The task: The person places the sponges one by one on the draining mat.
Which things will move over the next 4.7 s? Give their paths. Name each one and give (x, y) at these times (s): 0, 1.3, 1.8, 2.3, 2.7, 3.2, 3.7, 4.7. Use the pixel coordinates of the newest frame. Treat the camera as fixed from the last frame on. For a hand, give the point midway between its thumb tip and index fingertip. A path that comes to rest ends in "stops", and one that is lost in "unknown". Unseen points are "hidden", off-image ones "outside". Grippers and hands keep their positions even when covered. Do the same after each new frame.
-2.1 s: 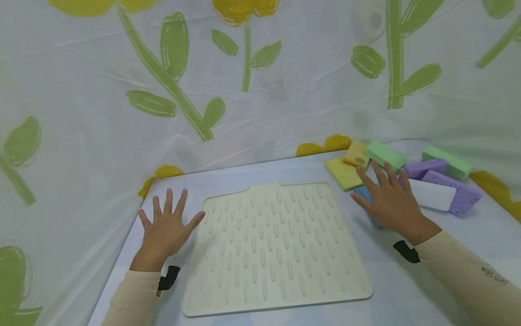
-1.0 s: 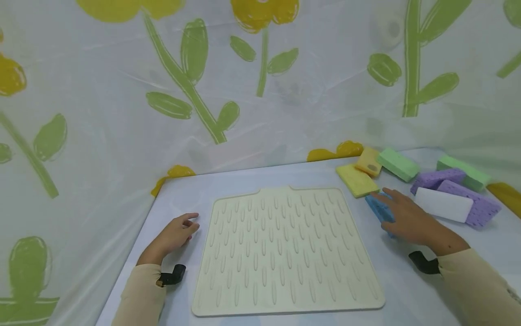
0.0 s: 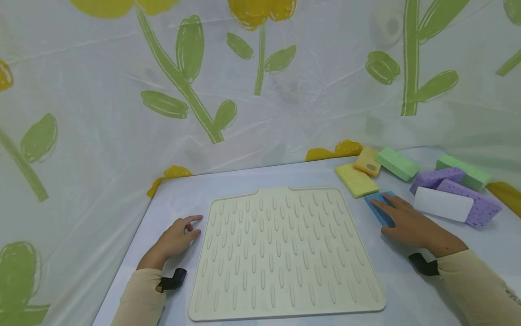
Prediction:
blue sponge: (383, 209) (374, 208) (353, 206) (340, 204) (334, 204) (330, 203) (331, 204) (334, 208)
right hand: (376, 215) (368, 210) (349, 211) (335, 208) (327, 207) (324, 207) (322, 210) (330, 203)

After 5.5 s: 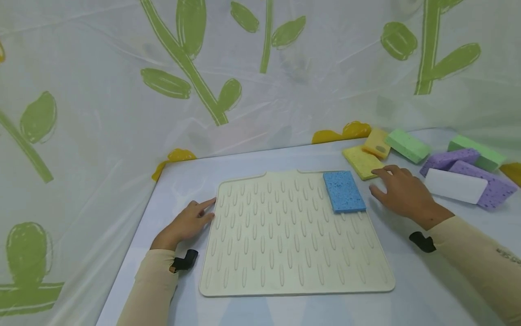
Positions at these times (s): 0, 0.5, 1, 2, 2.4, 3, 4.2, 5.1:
flat light yellow sponge: (363, 162) (363, 162) (362, 162) (362, 162) (361, 162) (361, 162) (359, 164) (351, 165)
right hand: (371, 180) (369, 179) (362, 173) (358, 172) (359, 172) (360, 172) (363, 170) (354, 173)

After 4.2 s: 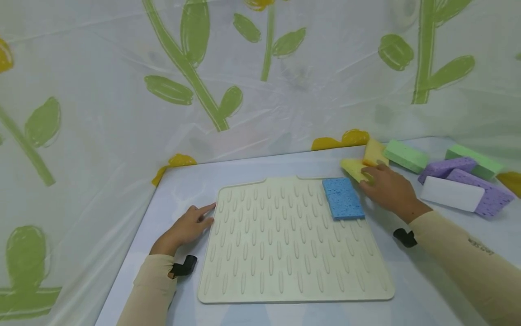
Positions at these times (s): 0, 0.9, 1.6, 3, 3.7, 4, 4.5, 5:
flat light yellow sponge: (358, 170) (350, 171) (327, 179) (308, 196) stops
right hand: (362, 176) (353, 179) (330, 189) (303, 209) (301, 214) (302, 213) (311, 205) (334, 201)

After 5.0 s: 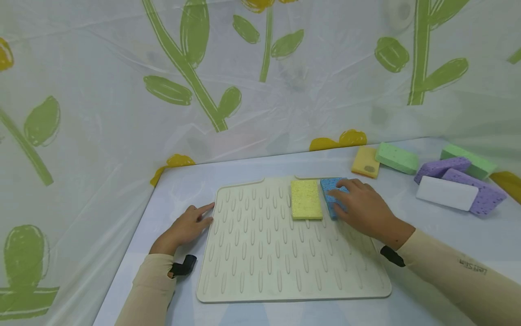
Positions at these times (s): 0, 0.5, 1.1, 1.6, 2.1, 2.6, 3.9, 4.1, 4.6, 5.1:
white sponge: (447, 194) (447, 194) (447, 194) (450, 195) (448, 191) (445, 190) (371, 187) (355, 188) (329, 189) (307, 189)
right hand: (332, 201) (362, 199) (393, 199) (416, 199) (424, 197) (426, 195) (361, 193) (348, 193) (321, 191) (305, 188)

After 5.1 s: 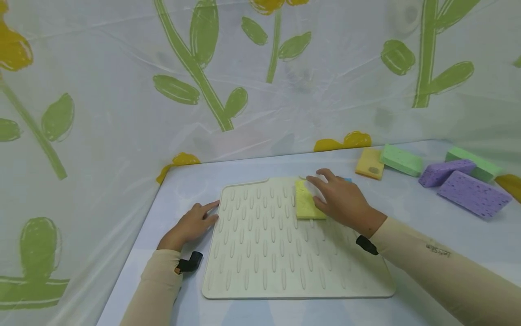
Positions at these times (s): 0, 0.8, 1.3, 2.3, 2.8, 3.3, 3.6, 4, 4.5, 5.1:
white sponge: (312, 188) (285, 191) (277, 197) (273, 201) stops
right hand: (310, 188) (278, 190) (269, 193) (263, 193) (263, 194) (269, 188) (287, 185) (312, 182) (342, 174) (357, 170)

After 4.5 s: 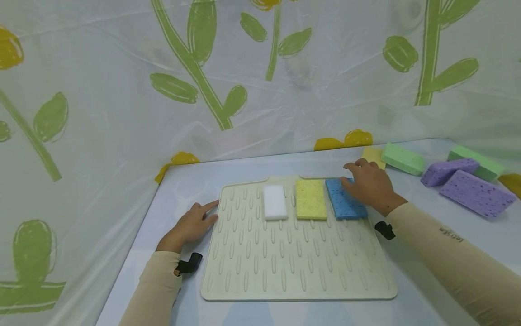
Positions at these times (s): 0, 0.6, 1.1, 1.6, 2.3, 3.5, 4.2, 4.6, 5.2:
orange-yellow sponge with a gray spot: (373, 158) (370, 157) (370, 158) (368, 158) (367, 158) (359, 163) (344, 162) (328, 159) (309, 164)
light green sponge: (404, 158) (404, 158) (404, 158) (404, 158) (404, 158) (393, 163) (376, 163) (363, 167) (360, 168)
right hand: (343, 174) (358, 169) (360, 168) (360, 166) (361, 168) (352, 175) (336, 167) (325, 161) (304, 167)

